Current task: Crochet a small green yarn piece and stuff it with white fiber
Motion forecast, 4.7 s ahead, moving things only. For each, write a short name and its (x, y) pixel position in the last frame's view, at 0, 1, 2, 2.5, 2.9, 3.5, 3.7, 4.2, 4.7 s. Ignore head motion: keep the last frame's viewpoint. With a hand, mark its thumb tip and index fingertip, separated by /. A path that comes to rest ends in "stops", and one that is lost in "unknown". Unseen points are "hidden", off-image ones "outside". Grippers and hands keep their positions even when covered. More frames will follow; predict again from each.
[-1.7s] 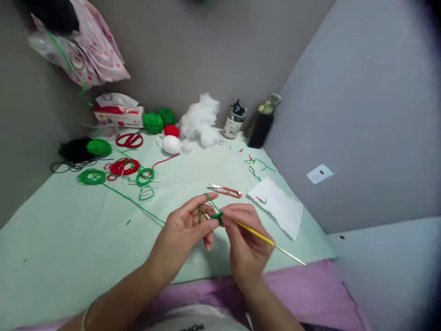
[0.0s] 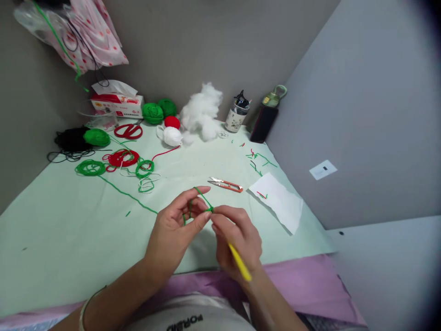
yellow-handled crochet hook: (237, 258) (248, 211) (249, 210) (251, 200) (251, 205) (253, 203) (252, 211) (255, 220) (266, 216)
small green crochet piece: (210, 211) (210, 213) (212, 214) (206, 221) (209, 220) (208, 220) (211, 215) stops
left hand: (213, 209)/(209, 189) (212, 205)/(212, 186) (217, 210)/(213, 189) (213, 219)/(219, 196) (214, 217)/(216, 194) (212, 216)/(218, 196) (216, 213)/(217, 194) (214, 209)/(213, 196) (213, 211)/(214, 197)
right hand: (215, 226)/(204, 215) (227, 206)/(219, 206) (225, 206)/(219, 205) (238, 198)/(230, 208) (235, 205)/(226, 210) (238, 202)/(231, 209) (230, 209)/(223, 208) (231, 211)/(222, 211) (244, 208)/(235, 208)

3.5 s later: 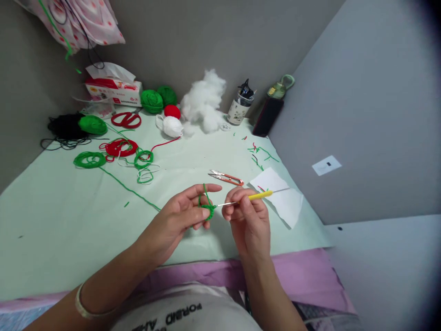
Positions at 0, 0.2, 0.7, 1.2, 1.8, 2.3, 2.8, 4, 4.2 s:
yellow-handled crochet hook: (257, 196) (256, 205) (259, 213) (270, 210) (265, 211) (263, 223) (274, 210) (255, 207) (253, 201)
left hand: (214, 209)/(220, 189) (218, 205)/(219, 186) (215, 202)/(215, 188) (215, 204)/(216, 189) (215, 204)/(214, 200) (217, 204)/(211, 204) (218, 208)/(221, 195) (220, 208)/(212, 180) (215, 203)/(211, 182)
right hand: (242, 195)/(233, 202) (232, 201)/(226, 201) (234, 204)/(225, 203) (248, 201)/(239, 201) (241, 205)/(231, 206) (233, 212)/(223, 209) (246, 201)/(238, 202) (231, 203)/(223, 204) (234, 196)/(226, 200)

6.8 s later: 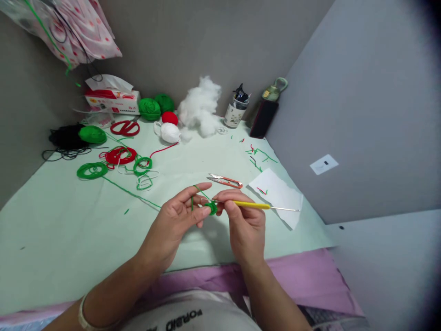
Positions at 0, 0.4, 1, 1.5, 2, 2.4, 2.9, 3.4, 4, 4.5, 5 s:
yellow-handled crochet hook: (250, 205) (252, 196) (263, 211) (264, 222) (241, 258) (261, 209) (261, 210) (252, 202) (259, 227) (250, 243) (248, 242)
loose coil of green yarn: (92, 170) (92, 170) (92, 170) (92, 170) (92, 170) (99, 177) stops
left hand: (216, 205)/(214, 185) (210, 202)/(213, 189) (210, 207)/(212, 190) (210, 209)/(212, 190) (210, 211)/(211, 191) (212, 205)/(211, 184) (210, 202)/(213, 188) (212, 208)/(215, 192) (208, 209)/(213, 195) (209, 203)/(202, 180) (210, 206)/(206, 185)
right hand: (225, 201)/(218, 199) (235, 196)/(225, 200) (237, 207)/(226, 210) (233, 215)/(222, 216) (212, 224)/(203, 217) (238, 205)/(226, 207) (234, 206)/(227, 203) (232, 199)/(223, 201) (230, 217)/(218, 215) (220, 222)/(208, 217) (220, 219)/(208, 214)

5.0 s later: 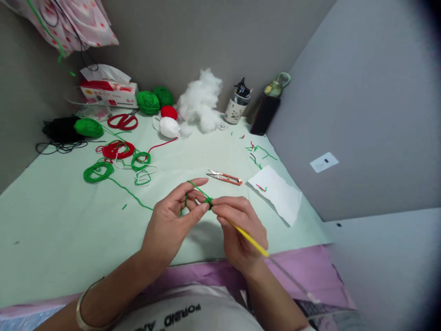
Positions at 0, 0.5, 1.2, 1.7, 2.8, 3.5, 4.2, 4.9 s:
yellow-handled crochet hook: (249, 238) (255, 201) (246, 212) (249, 207) (250, 200) (248, 197) (261, 204) (222, 255)
loose coil of green yarn: (99, 172) (101, 174) (106, 176) stops
right hand: (220, 215)/(208, 210) (232, 198)/(223, 199) (220, 203)/(213, 201) (225, 203)/(218, 201) (229, 196)/(222, 197) (230, 194)/(224, 195) (238, 202)/(226, 202) (211, 219)/(198, 214)

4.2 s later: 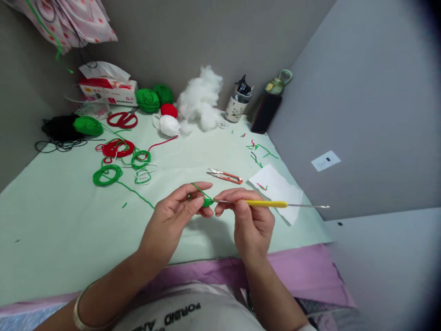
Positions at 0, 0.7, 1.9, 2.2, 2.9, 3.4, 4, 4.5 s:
yellow-handled crochet hook: (263, 203) (223, 254) (254, 194) (259, 198) (256, 204) (262, 199) (261, 202) (265, 209)
loose coil of green yarn: (107, 176) (107, 176) (122, 182) (123, 182) (126, 185) (128, 185) (128, 185) (140, 189)
left hand: (205, 195)/(210, 187) (215, 203)/(206, 176) (212, 200)/(215, 186) (209, 200)/(213, 186) (213, 199)/(213, 180) (209, 195)/(213, 182) (210, 203)/(213, 185) (209, 196)/(213, 183)
right hand: (239, 201)/(228, 201) (212, 218)/(199, 213) (235, 193)/(224, 196) (238, 197)/(226, 201) (233, 200)/(223, 199) (238, 196)/(230, 196) (238, 201)/(225, 202) (237, 203)/(226, 202)

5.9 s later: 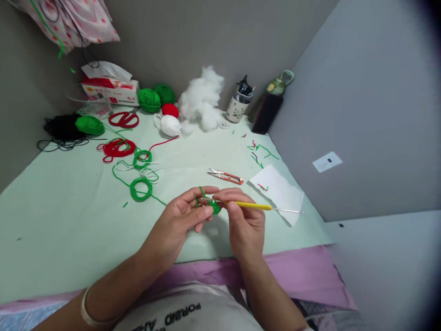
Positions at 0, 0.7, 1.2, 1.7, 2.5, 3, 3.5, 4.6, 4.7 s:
yellow-handled crochet hook: (252, 206) (253, 203) (257, 192) (241, 249) (262, 209) (257, 194) (248, 236) (253, 204) (255, 196)
small green crochet piece: (215, 208) (216, 206) (213, 204) (212, 203) (205, 199) (210, 205) stops
loose coil of green yarn: (141, 189) (141, 189) (141, 189) (141, 189) (146, 191) (145, 191) (145, 191) (159, 196) (159, 196)
left hand: (216, 203)/(217, 189) (219, 206)/(217, 186) (212, 197)/(214, 187) (216, 204)/(213, 183) (208, 194)/(213, 185) (210, 199)/(214, 187) stops
right hand: (230, 200)/(223, 199) (231, 199)/(223, 198) (240, 192)/(230, 196) (217, 217)/(207, 211) (234, 202)/(226, 199) (239, 194)/(227, 198) (219, 214)/(206, 210) (229, 198)/(220, 197) (234, 195)/(223, 196)

